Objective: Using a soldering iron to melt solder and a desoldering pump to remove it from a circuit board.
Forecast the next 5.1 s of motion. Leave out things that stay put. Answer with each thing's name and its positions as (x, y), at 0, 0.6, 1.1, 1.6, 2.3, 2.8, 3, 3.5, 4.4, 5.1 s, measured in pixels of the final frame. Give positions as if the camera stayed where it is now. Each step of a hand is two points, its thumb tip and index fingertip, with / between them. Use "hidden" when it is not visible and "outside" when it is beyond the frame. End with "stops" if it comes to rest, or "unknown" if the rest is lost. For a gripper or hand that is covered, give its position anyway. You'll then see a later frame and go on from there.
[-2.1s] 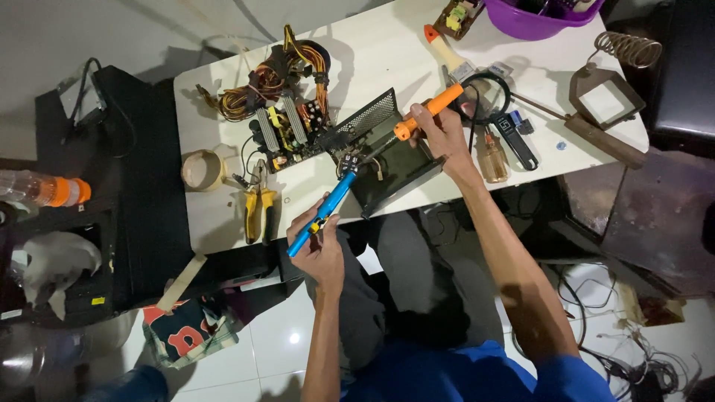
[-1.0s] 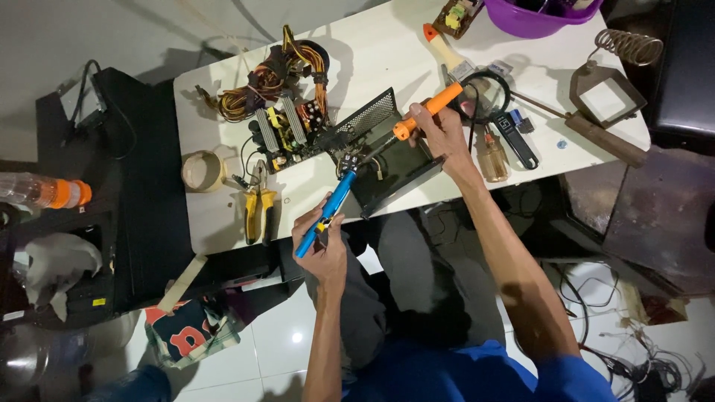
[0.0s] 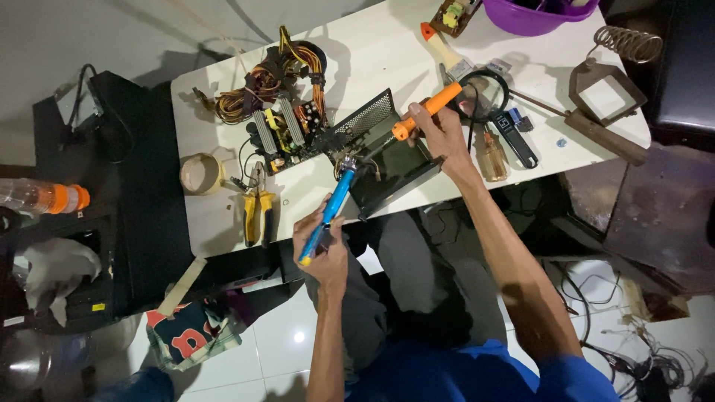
blue desoldering pump: (328, 214) (280, 211) (291, 235) (286, 206) (325, 168) (331, 175) stops
left hand: (343, 216)/(322, 217) (253, 204)/(265, 178) (233, 229)/(290, 249) (261, 197)/(279, 193) (357, 179)/(326, 177) (347, 179)/(327, 175) (344, 178)/(326, 173) (348, 176)/(326, 186) (349, 175)/(327, 179) (349, 176)/(325, 174)

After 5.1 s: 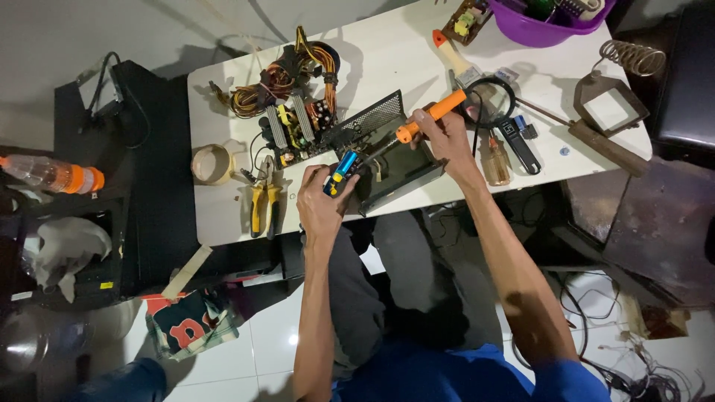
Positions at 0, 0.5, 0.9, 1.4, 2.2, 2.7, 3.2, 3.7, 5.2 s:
blue desoldering pump: (341, 173) (342, 172) (342, 172) (343, 173) (343, 174) (298, 182) (298, 179) (294, 181) (323, 215)
left hand: (357, 174)/(335, 172) (358, 174)/(335, 173) (359, 174)/(334, 171) (357, 174)/(335, 170) (358, 173)/(335, 168) (301, 179)/(298, 159) (284, 175)/(286, 160) (284, 182)/(278, 166) (332, 217)/(317, 213)

